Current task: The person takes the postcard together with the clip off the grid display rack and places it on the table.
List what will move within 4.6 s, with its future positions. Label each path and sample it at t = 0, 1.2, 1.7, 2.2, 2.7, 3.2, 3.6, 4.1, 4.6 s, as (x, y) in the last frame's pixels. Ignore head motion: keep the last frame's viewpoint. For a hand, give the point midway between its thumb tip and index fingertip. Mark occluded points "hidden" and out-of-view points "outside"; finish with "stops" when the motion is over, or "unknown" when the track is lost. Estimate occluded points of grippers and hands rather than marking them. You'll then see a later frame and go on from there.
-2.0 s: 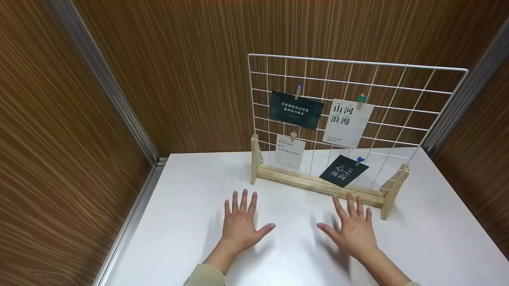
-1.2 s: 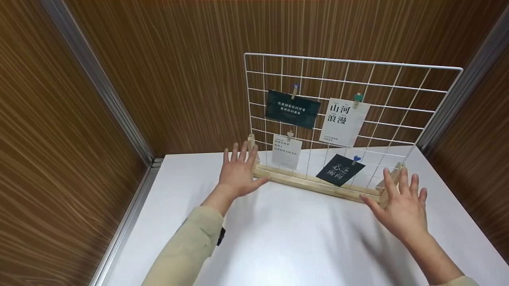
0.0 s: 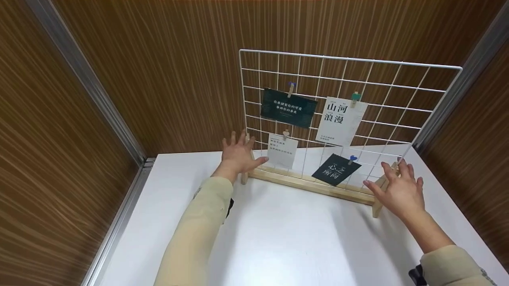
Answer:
white wire grid display rack with wooden base: (332, 128) (328, 126) (327, 125) (327, 124) (326, 123) stops
left hand: (265, 145) (261, 149) (260, 150) (260, 150) (261, 149) (260, 150) (260, 150) (259, 147) (264, 120)
right hand: (378, 170) (377, 170) (378, 170) (378, 170) (378, 171) (379, 171) (379, 172) (382, 167) (387, 166)

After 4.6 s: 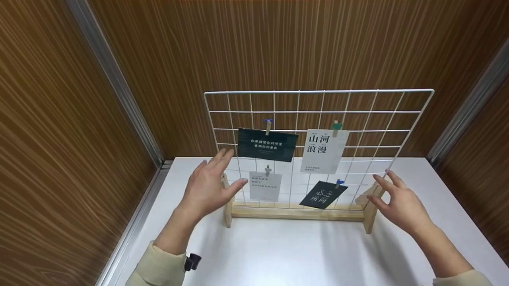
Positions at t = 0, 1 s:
left hand: (244, 164) (249, 129)
right hand: (374, 185) (318, 145)

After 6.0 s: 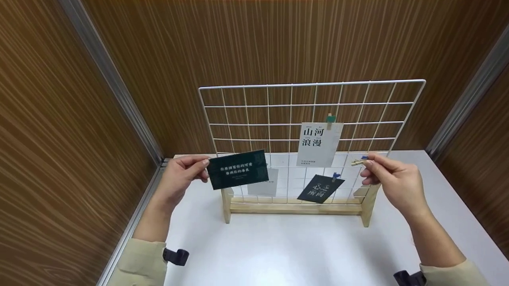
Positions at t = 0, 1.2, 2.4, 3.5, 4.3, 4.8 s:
dark green postcard with small white text: (238, 169) (219, 198) (222, 227) stops
small wooden clip with light blue decoration: (360, 161) (385, 203) (383, 224) (382, 229) stops
left hand: (214, 159) (195, 198) (207, 221) stops
right hand: (369, 159) (395, 200) (392, 224) (391, 229) stops

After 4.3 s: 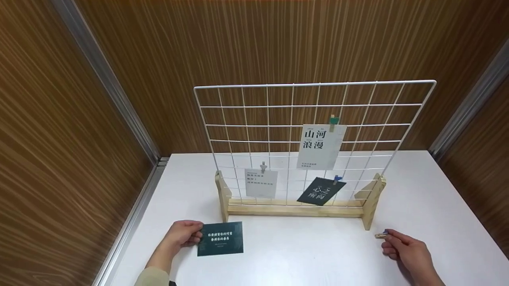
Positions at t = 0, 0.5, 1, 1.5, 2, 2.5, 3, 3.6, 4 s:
dark green postcard with small white text: (220, 238) (221, 239) (221, 249) stops
left hand: (206, 223) (207, 223) (204, 221) (198, 213) (206, 197) (229, 179) (259, 154) (286, 143) (301, 141)
right hand: (392, 233) (392, 233) (392, 231) (392, 232) (396, 229) (409, 208) (421, 175) (403, 127) (368, 116)

